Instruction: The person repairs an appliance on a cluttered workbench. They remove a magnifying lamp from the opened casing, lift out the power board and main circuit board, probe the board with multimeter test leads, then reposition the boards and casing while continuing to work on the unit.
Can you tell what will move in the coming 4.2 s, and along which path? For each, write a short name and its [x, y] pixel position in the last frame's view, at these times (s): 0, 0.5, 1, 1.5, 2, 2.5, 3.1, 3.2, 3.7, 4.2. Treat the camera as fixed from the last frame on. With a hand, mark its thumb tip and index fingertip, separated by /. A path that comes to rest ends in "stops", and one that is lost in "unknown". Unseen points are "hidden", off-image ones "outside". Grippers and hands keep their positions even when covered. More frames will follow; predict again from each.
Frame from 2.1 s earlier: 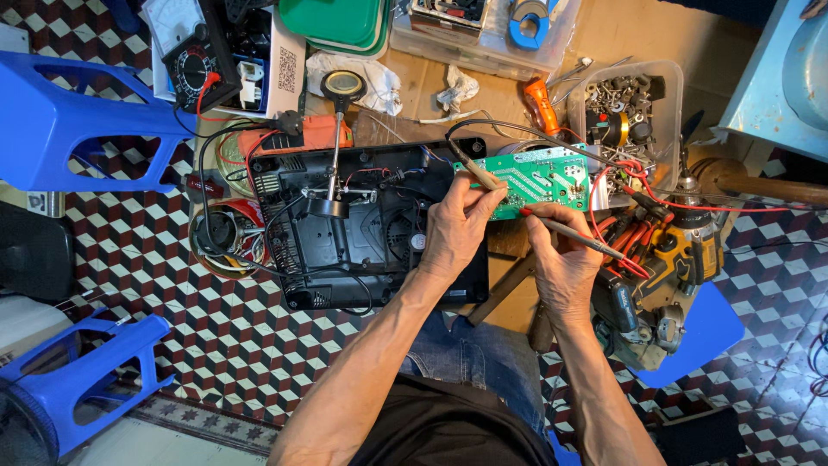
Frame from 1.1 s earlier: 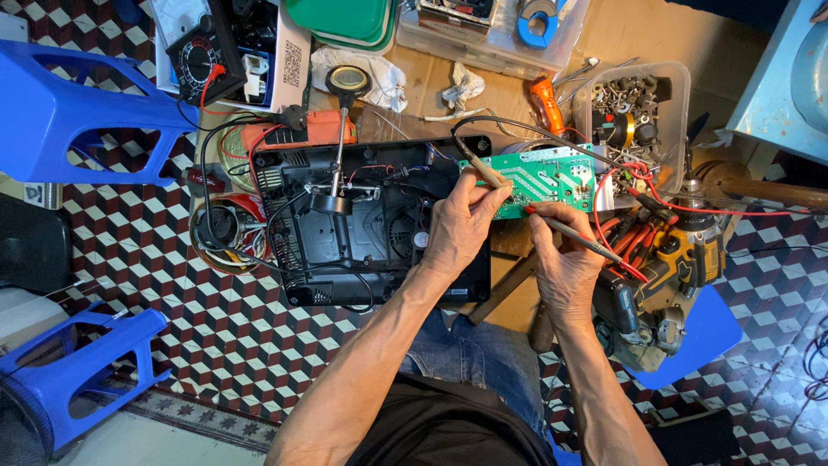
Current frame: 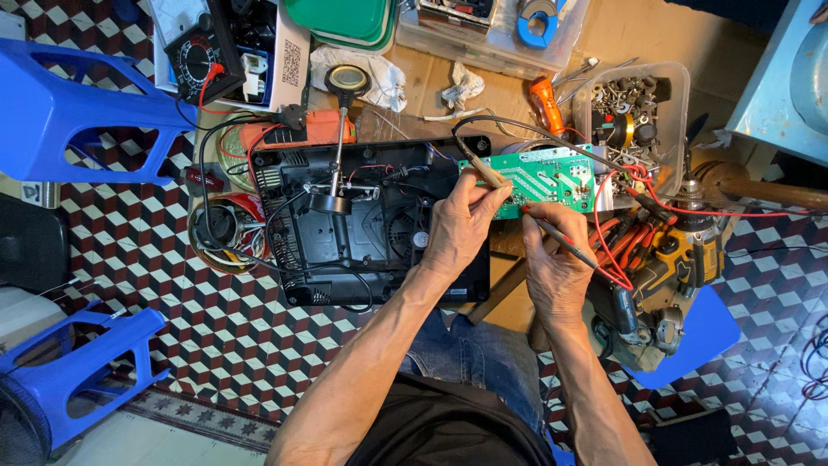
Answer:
beige test probe with black lead: [485, 170] [484, 170] [481, 171] [481, 169] [483, 170] [571, 302] hidden hidden hidden hidden
dark test probe with red lead: [563, 242] [556, 246] [564, 237] [565, 236] [561, 234] [633, 279] hidden hidden hidden hidden
left hand: [505, 191]/[494, 181] [502, 193]/[494, 182] [502, 193]/[491, 185] [502, 192]/[491, 182] [503, 189]/[492, 180] [551, 310]/[565, 293] outside/[570, 451] outside outside outside
right hand: [526, 221]/[532, 213] [521, 222]/[527, 212] [526, 220]/[533, 212] [528, 218]/[536, 210] [524, 216]/[532, 208] [605, 278]/[592, 276] outside outside outside outside

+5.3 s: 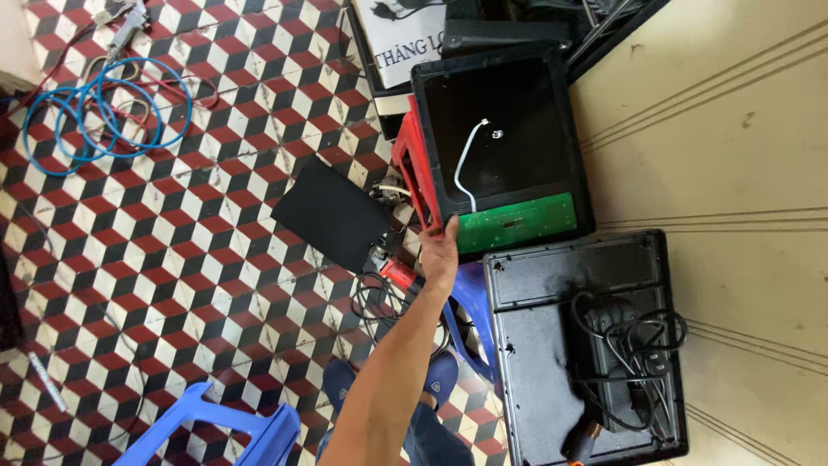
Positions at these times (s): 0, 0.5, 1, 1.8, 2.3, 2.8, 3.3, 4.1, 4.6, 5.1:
black cooktop cover with green control board: [502, 149] [487, 135] [402, 165] [213, 405] outside outside outside outside outside [570, 426]
red box with lion dance print: hidden [409, 95] [323, 146] outside outside outside outside [258, 316] [557, 138] [502, 149]
white ribbon cable: [459, 164] [441, 137] [358, 167] outside outside outside outside outside outside [441, 391]
left hand: [459, 200]/[438, 210] [424, 167]/[433, 178] [333, 216]/[338, 219] outside outside outside outside [124, 129]/[142, 142] [627, 11]/outside [306, 400]/[360, 355]

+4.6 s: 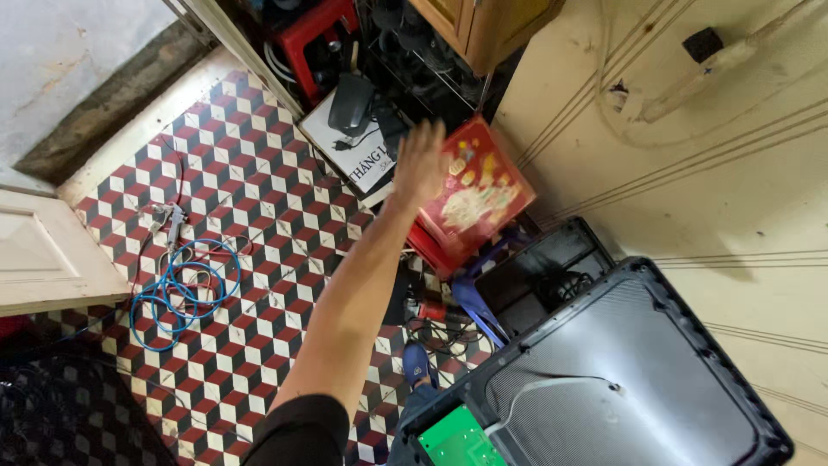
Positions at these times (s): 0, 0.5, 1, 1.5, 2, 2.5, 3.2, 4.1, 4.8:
black cooktop cover with green control board: [602, 395] [544, 352] outside outside outside outside outside outside outside
red box with lion dance print: [471, 192] [448, 205] [448, 205] hidden hidden hidden hidden hidden hidden
white ribbon cable: [537, 384] [466, 356] outside outside outside outside outside outside outside
left hand: [460, 148]/[447, 117] [402, 362]/[417, 346] outside outside outside outside outside outside outside
right hand: [588, 421]/[585, 413] [572, 364]/[569, 353] [490, 414]/[482, 389] outside outside outside outside outside outside

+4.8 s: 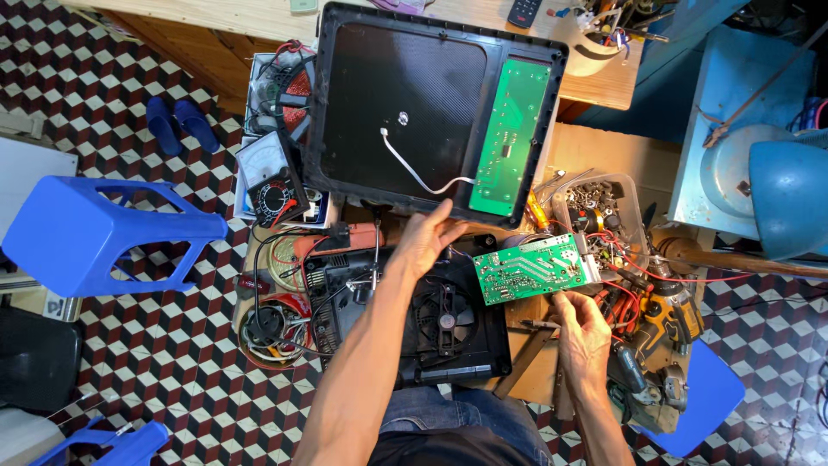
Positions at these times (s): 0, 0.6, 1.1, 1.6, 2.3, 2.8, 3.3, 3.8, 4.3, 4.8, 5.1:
green power circuit board with heatsink: [533, 268] [533, 268] [533, 268] [533, 268] [533, 268] [531, 271] [530, 274] [545, 283] [529, 290] [478, 280] [480, 283]
black cooktop cover with green control board: [433, 116] [438, 141] [439, 142] [442, 148] [434, 159] stops
white ribbon cable: [419, 177] [447, 208] [445, 208] [448, 212] [443, 209] [487, 218] [491, 231] [493, 247] [486, 229] [483, 213] [484, 217]
left hand: [450, 199]/[458, 200] [479, 213]/[487, 218] [451, 217]/[462, 217] [433, 199]/[424, 203] [426, 195]/[412, 198] [476, 237]/[474, 229] [481, 247]/[484, 247] [475, 266]/[490, 263] [473, 237]/[495, 214] [461, 269]/[476, 245] [463, 275]/[466, 260]
right hand: [560, 297]/[556, 296] [583, 295]/[580, 296] [541, 178]/[554, 154] [535, 196]/[538, 176] [614, 239]/[608, 232] [537, 306]/[565, 286] [518, 291]/[556, 284] [501, 284]/[557, 296] [489, 308]/[548, 286] [492, 296]/[459, 278] [513, 291]/[469, 272]

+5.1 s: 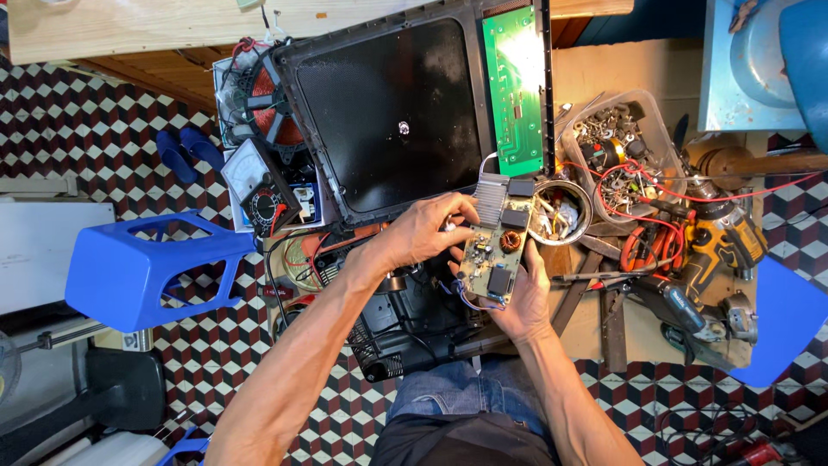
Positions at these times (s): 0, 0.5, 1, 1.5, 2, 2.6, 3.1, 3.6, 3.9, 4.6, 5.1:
green power circuit board with heatsink: [497, 238] [500, 239] [508, 226] [510, 220] [527, 213] [521, 212] [518, 205] [523, 204] [523, 206] stops
white ribbon cable: [484, 164] [487, 168] [483, 185] [480, 188] [487, 166] [486, 183] [472, 189] [472, 197] stops
left hand: [473, 233]/[473, 216] [457, 211]/[466, 187] [450, 224]/[474, 207] [449, 218]/[453, 196] [490, 203]/[501, 171] [460, 201]/[463, 197] [454, 241]/[453, 231] [464, 254]/[464, 244] [458, 255]/[465, 246] [465, 259]/[464, 249] [460, 262]/[460, 253]
right hand: [534, 240]/[482, 229] [536, 241]/[486, 225] [548, 232]/[490, 215] [548, 226]/[492, 205] [562, 222]/[518, 198] [558, 219]/[511, 196] [553, 216]/[507, 193] [552, 214]/[508, 193] [549, 218]/[508, 197] [551, 220]/[507, 202] [547, 222]/[504, 204]

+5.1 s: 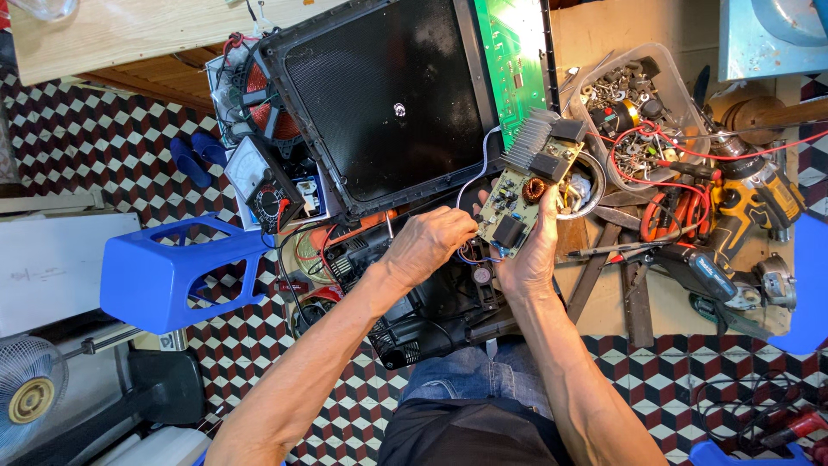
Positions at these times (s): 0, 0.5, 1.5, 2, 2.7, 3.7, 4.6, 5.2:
green power circuit board with heatsink: [530, 181] [516, 186] [532, 187] [542, 197] [554, 197] stops
left hand: [471, 240]/[470, 231] [466, 240]/[472, 238] [482, 245]/[482, 224] [486, 223]/[486, 202] [485, 217]/[497, 201] [483, 213]/[495, 203] [483, 214]/[487, 195] [508, 213]/[497, 199]
right hand: [560, 190]/[512, 176] [546, 193]/[501, 181] [562, 193]/[509, 182] [572, 207]/[548, 187] [584, 212]/[560, 198] [547, 219]/[545, 206] [541, 224]/[543, 200] [538, 224]/[542, 211]

